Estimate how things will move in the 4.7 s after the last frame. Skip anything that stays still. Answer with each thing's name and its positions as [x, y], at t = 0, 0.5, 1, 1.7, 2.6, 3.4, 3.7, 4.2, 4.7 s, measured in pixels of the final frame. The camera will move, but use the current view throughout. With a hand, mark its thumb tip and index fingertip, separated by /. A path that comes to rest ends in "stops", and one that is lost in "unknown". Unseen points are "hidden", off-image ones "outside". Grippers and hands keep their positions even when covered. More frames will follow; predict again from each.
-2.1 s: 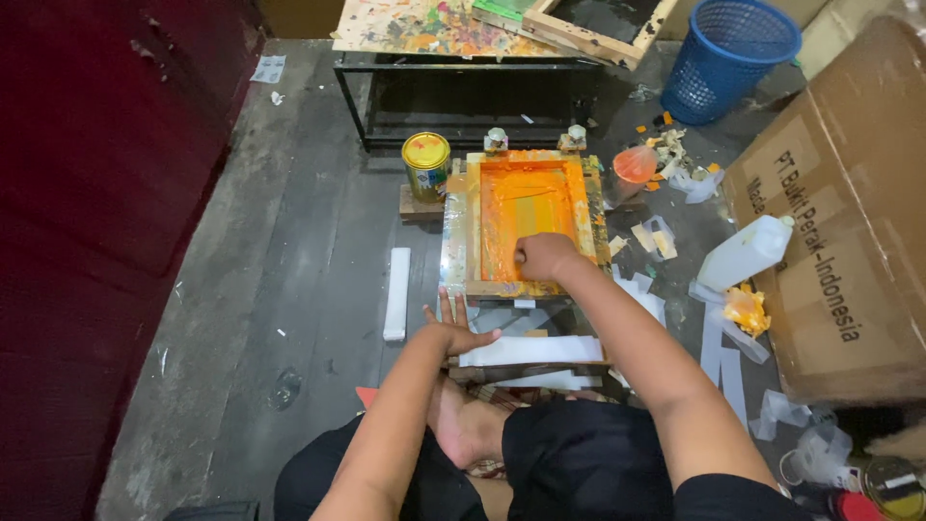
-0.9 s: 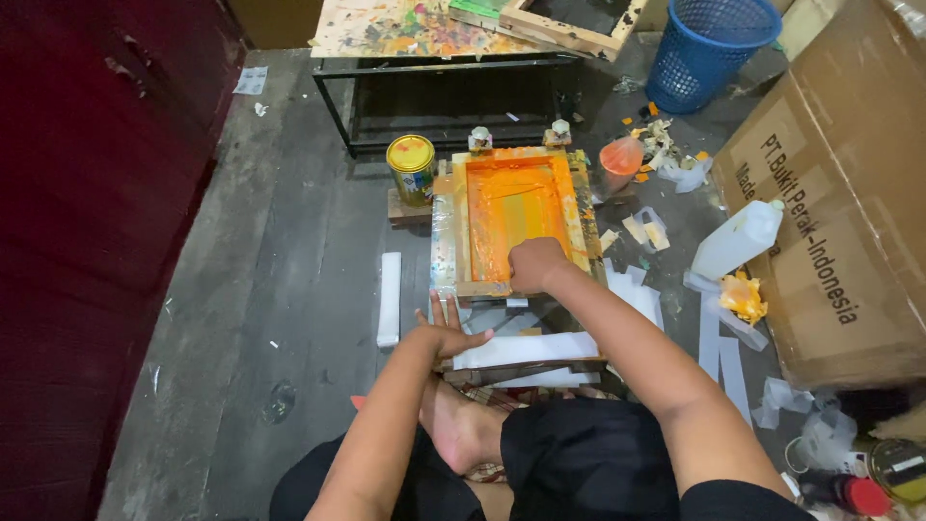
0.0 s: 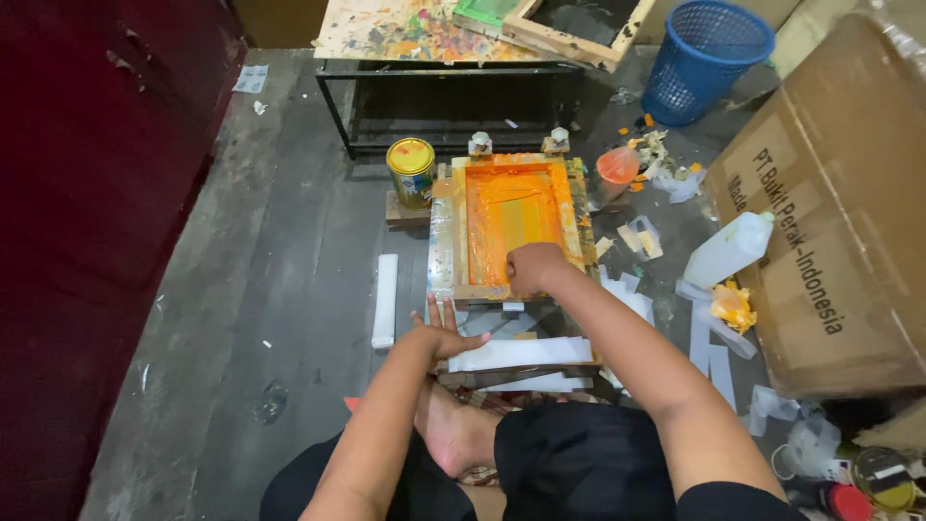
wooden screen-printing frame with orange ink: [515, 224] [515, 224] [515, 223] [515, 218] [520, 204] [515, 215] [514, 223] stops
small wooden squeegee: [530, 288] [563, 278] [563, 278] [566, 274] [576, 241] [570, 262] [565, 280] [569, 285] [573, 285]
translucent plastic strip: hidden hidden hidden hidden [514, 270] [511, 307] [518, 342] [507, 332] [531, 342]
left hand: [494, 339]/[447, 301] [493, 337]/[446, 302] [489, 334]/[444, 300] [483, 327]/[443, 298] [526, 310]/[523, 277] [484, 338]/[493, 325] [466, 356]/[475, 347] [449, 359]/[454, 347] [479, 367]/[478, 351]
right hand: [516, 283]/[515, 279] [562, 292]/[547, 268] [548, 311]/[551, 268] [573, 284]/[557, 266] [569, 262]/[591, 226] [569, 275]/[573, 246] [569, 298]/[555, 266] [552, 330]/[557, 278] [509, 356]/[509, 341]

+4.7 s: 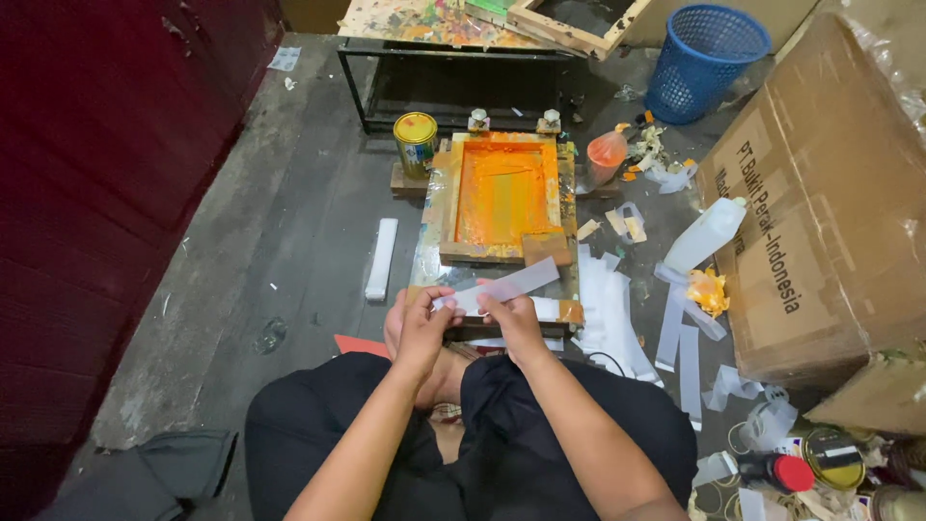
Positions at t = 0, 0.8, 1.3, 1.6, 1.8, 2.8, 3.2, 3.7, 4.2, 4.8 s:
translucent plastic strip: [499, 288] [492, 283] [481, 279] [487, 281] [487, 281] [482, 261] [471, 276] [473, 279] [501, 269] [503, 271]
left hand: [450, 304]/[451, 292] [447, 293]/[447, 279] [439, 289]/[437, 275] [447, 289]/[445, 274] [447, 289]/[442, 273] [442, 260]/[450, 260] [511, 276]/[512, 253] [501, 272]/[510, 253] [473, 264]/[483, 246] [448, 270]/[441, 272]
right hand: [477, 296]/[480, 287] [537, 270]/[539, 270] [540, 270]/[548, 253] [536, 275]/[538, 267] [542, 271]/[541, 268] [541, 272]/[539, 266] [522, 282]/[522, 266] [535, 281]/[536, 264] [563, 272]/[563, 260] [574, 271]/[573, 259]

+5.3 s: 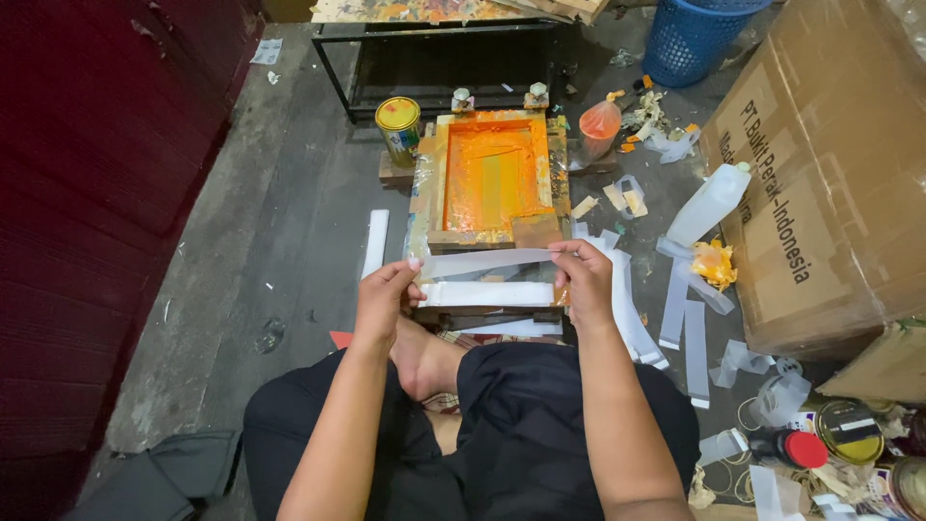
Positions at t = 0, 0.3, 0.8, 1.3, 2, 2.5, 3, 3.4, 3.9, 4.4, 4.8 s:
translucent plastic strip: [485, 262] [485, 260] [487, 259] [494, 260] [533, 286] [522, 288] [479, 285] [446, 281] [446, 277] [448, 269] [420, 283]
left hand: [417, 265]/[420, 264] [419, 267]/[422, 267] [422, 267]/[420, 264] [429, 277]/[421, 259] [474, 299]/[469, 280] [463, 279]/[457, 284] [397, 266]/[406, 279] [362, 265]/[375, 282] [374, 263]/[376, 274] [398, 270]/[415, 242] [481, 284]/[481, 256]
right hand: [555, 256]/[551, 246] [553, 254]/[551, 246] [553, 247]/[554, 246] [545, 252]/[547, 225] [489, 283]/[479, 265] [484, 284]/[474, 274] [498, 277]/[491, 266] [508, 270]/[501, 256] [510, 270]/[505, 254] [510, 268]/[505, 253] [490, 284]/[485, 262]

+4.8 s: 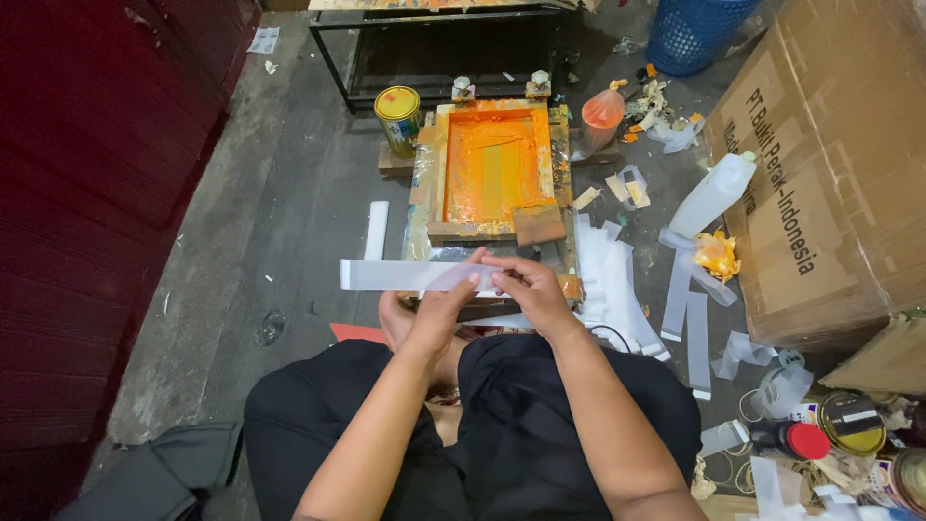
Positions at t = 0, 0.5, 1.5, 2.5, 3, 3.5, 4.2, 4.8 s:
translucent plastic strip: [420, 275] [418, 287] [464, 269] [468, 278] [431, 297] [382, 285] [366, 243] [374, 246]
left hand: [481, 276]/[481, 248] [505, 262]/[495, 274] [445, 268]/[457, 281] [400, 292]/[402, 290] [366, 320]/[358, 311] [337, 324]/[323, 301] [364, 296]/[361, 284] [372, 287]/[371, 277]
right hand: [490, 276]/[485, 254] [490, 281]/[484, 262] [533, 261]/[527, 246] [533, 265]/[529, 247] [496, 280]/[497, 255] [434, 253]/[439, 222] [380, 196]/[368, 190] [382, 223]/[390, 206]

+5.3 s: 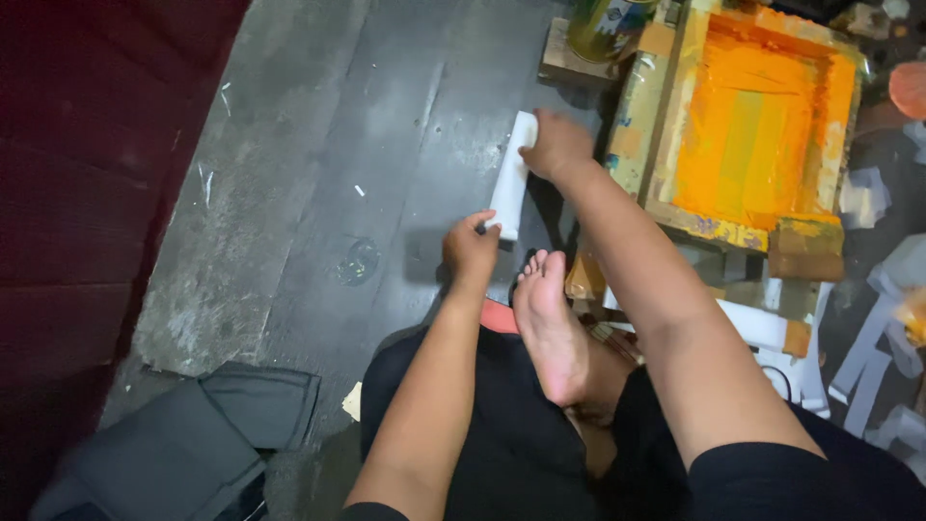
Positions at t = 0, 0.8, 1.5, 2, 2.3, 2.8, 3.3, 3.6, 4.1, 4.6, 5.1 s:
translucent plastic strip: hidden [688, 309] [693, 309] [770, 392] [895, 498] outside outside outside outside outside outside
left hand: [498, 227]/[493, 214] [627, 309]/[625, 291] [621, 315]/[637, 282] [661, 388]/[681, 364] [722, 470]/[730, 411] outside/[788, 518] outside outside outside outside [763, 427]/[733, 362]
right hand: [520, 148]/[536, 116] [763, 349]/[767, 315] [746, 345]/[746, 315] [846, 442]/[854, 408] outside outside outside outside outside outside outside

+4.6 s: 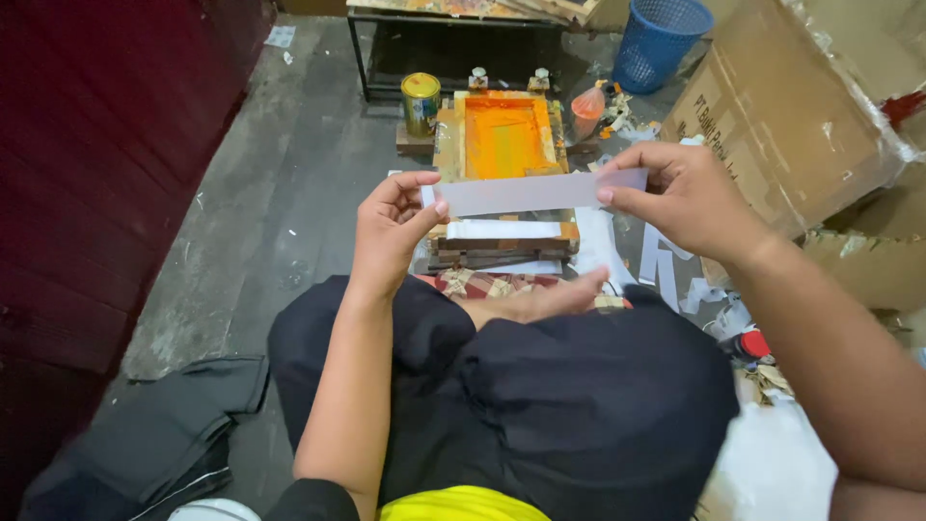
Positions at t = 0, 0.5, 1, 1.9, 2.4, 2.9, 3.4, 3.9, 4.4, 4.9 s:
translucent plastic strip: [534, 192] [502, 156] [497, 183] [508, 177] [543, 187] [528, 187] [486, 178] [480, 181] [484, 175] [494, 181]
left hand: [444, 206]/[432, 175] [436, 165]/[423, 151] [449, 189]/[442, 183] [456, 178]/[447, 173] [491, 193]/[483, 186] [472, 193]/[462, 186] [436, 182]/[426, 176] [429, 184]/[420, 178] [510, 175]/[504, 162] [543, 160]/[533, 185]
right hand: [603, 193]/[597, 174] [554, 149]/[555, 138] [545, 174]/[543, 170] [545, 185]/[543, 188] [499, 188]/[496, 178] [510, 181]/[508, 176] [536, 170]/[535, 165] stops

